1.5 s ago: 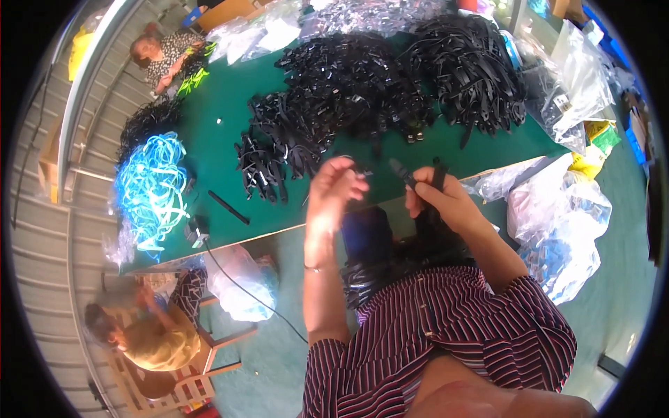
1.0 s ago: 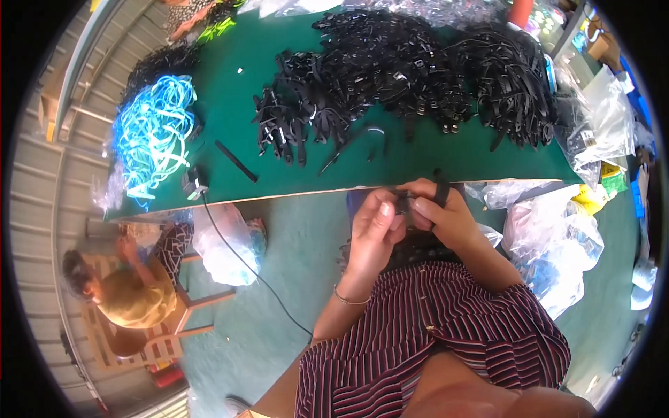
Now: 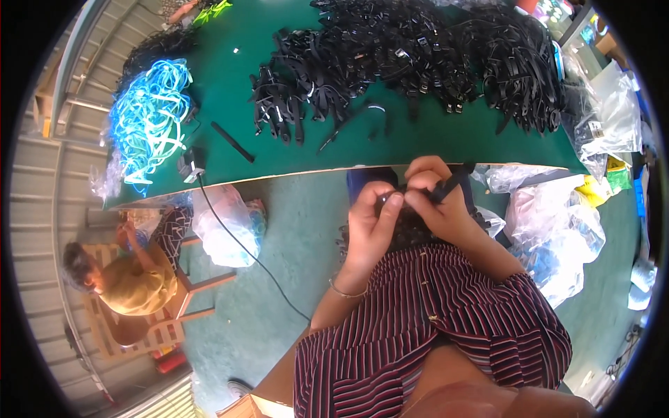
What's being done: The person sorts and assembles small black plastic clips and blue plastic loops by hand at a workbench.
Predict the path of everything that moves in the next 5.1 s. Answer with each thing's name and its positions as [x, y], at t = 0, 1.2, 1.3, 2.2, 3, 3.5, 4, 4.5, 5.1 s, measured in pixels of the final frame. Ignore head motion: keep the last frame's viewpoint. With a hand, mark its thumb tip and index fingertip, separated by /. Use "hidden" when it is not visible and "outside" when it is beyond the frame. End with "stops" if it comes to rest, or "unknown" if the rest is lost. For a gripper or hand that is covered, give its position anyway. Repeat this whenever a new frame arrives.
black strap with buckle: [437, 192] [433, 204] [440, 200] [421, 217] [394, 206] [398, 209] [392, 199] [393, 200] [391, 210]
left hand: [394, 195]/[393, 194] [397, 207]/[397, 202] [396, 207]/[394, 198] [393, 220]/[404, 228] [341, 191]/[352, 184] [402, 196]/[401, 194] [403, 201]/[399, 198] [397, 203]/[390, 192] [368, 208]/[386, 203]
right hand: [410, 195]/[414, 190] [407, 217]/[402, 202] [414, 205]/[408, 195] [430, 217]/[433, 227] [400, 212]/[395, 199] [407, 231]/[396, 226] [411, 218]/[393, 201] [411, 207]/[406, 198] [406, 206]/[399, 210]

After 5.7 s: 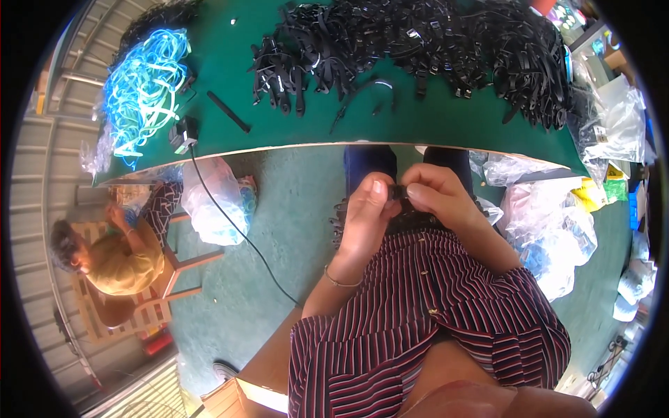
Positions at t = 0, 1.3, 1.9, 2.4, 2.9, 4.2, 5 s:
black strap with buckle: [397, 192] [400, 204] [404, 208] [400, 203] [409, 227] [420, 203] [403, 231]
left hand: [372, 181]/[389, 187] [382, 199]/[386, 200] [388, 208]/[387, 211] [397, 209]/[391, 198] [393, 230]/[397, 233] [399, 211]/[405, 213] [359, 247]/[359, 238]
right hand: [409, 191]/[404, 194] [401, 210]/[400, 195] [404, 214]/[400, 201] [408, 205]/[414, 210] [431, 218]/[432, 234] [415, 212]/[411, 198] [444, 236]/[442, 223]

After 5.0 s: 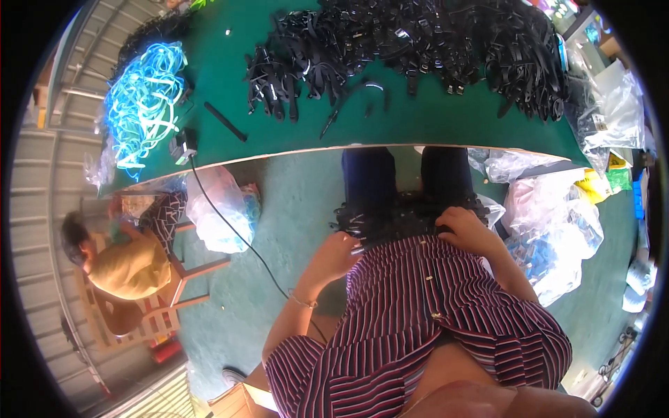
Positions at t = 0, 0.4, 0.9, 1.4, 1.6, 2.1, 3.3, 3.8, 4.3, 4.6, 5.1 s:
thin black strap with metal loop: [346, 96] [346, 99] [340, 82] [431, 89] [457, 113] [494, 146] [431, 182] [431, 187] [420, 188] [421, 192] [420, 204]
short black buckle piece: [412, 85] [412, 85] [412, 85] [410, 85] [410, 85] [408, 86] [404, 178] [410, 183] [409, 192] hidden hidden
left hand: [360, 250]/[360, 240] [325, 134]/[316, 125] [313, 86]/[317, 79] [429, 91]/[426, 87] [452, 101]/[448, 95] [413, 91]/[401, 84] [387, 172]/[402, 172] [398, 175]/[407, 178] [400, 191]/[404, 183] [394, 189]/[398, 187] [398, 198]/[395, 199]
right hand: [445, 235]/[441, 222] [467, 176]/[467, 168] [511, 106]/[512, 95] [459, 119]/[467, 84] [450, 115]/[449, 101] [507, 128]/[488, 125] [418, 192]/[416, 177] [420, 194]/[420, 178] [431, 195]/[429, 188] [406, 203]/[408, 190] [404, 208]/[401, 191]

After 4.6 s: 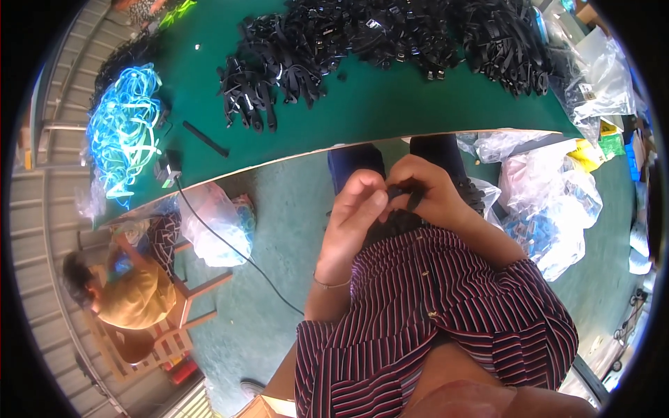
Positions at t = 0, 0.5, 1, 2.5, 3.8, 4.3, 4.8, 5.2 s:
thin black strap with metal loop: [408, 189] [408, 202] [409, 195] [405, 191] [378, 194] [375, 197] [376, 194] [387, 197]
left hand: [380, 189]/[384, 186] [385, 198]/[382, 200] [395, 206]/[386, 200] [369, 199]/[385, 198] [335, 188]/[363, 203] [338, 193]/[362, 207] [346, 190]/[372, 204] [373, 195]/[377, 201]
right hand: [395, 202]/[395, 188] [393, 207]/[387, 191] [398, 195]/[406, 205] [397, 204]/[392, 185] [391, 195]/[388, 181] [393, 206]/[388, 191] stops

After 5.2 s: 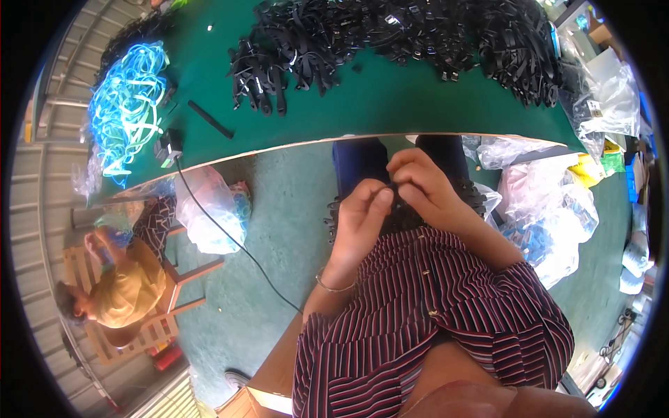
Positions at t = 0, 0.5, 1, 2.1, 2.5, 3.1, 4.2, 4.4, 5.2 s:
thin black strap with metal loop: [395, 191] [396, 188] [397, 199] [414, 230] [420, 211] [422, 201] hidden hidden hidden
black strap with keeper loop: hidden hidden hidden hidden hidden hidden [256, 102] [257, 90] [334, 110]
left hand: [382, 188]/[384, 194] [381, 191]/[385, 184] [384, 204]/[380, 206] [404, 232]/[403, 235] [402, 207]/[411, 210] [401, 218]/[406, 209] [269, 103]/[265, 98] [250, 81]/[250, 77] [360, 136]/[360, 125]
right hand: [403, 189]/[400, 184] [410, 191]/[403, 188] [399, 209]/[394, 192] [425, 226]/[433, 237] [411, 219]/[408, 200] [434, 205]/[431, 191] [488, 153]/[488, 145] [517, 97]/[520, 94] [514, 73]/[519, 75]

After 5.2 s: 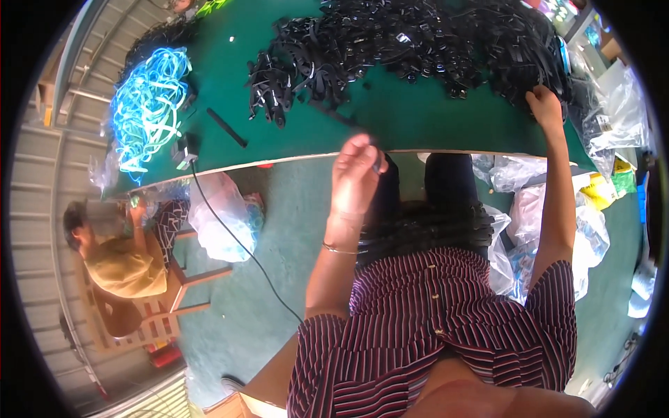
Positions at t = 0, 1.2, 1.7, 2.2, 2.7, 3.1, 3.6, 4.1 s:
black strap with keeper loop: [345, 123] [406, 130] [400, 126] [400, 123] [395, 133] [400, 138] [396, 136] [406, 152]
long black strap: [533, 92] [476, 142] [474, 144] [445, 152] [425, 165] [425, 172] [414, 197] [438, 192]
curved black strap: hidden [498, 121] [468, 115] [465, 114] [457, 123] [462, 119] [481, 124] [489, 120]
left hand: [369, 150]/[370, 139] [447, 160]/[455, 160] [439, 160]/[446, 160] [435, 158]/[442, 154] [410, 182]/[418, 173] [418, 190]/[423, 187] [405, 183]/[410, 177] [421, 199]/[428, 188]
right hand: [525, 91]/[530, 94] [462, 164]/[465, 157] [460, 171]/[462, 160] [463, 137]/[459, 125] [463, 122]/[462, 121] [474, 121]/[473, 116] [497, 114]/[495, 105] [448, 174]/[409, 199]

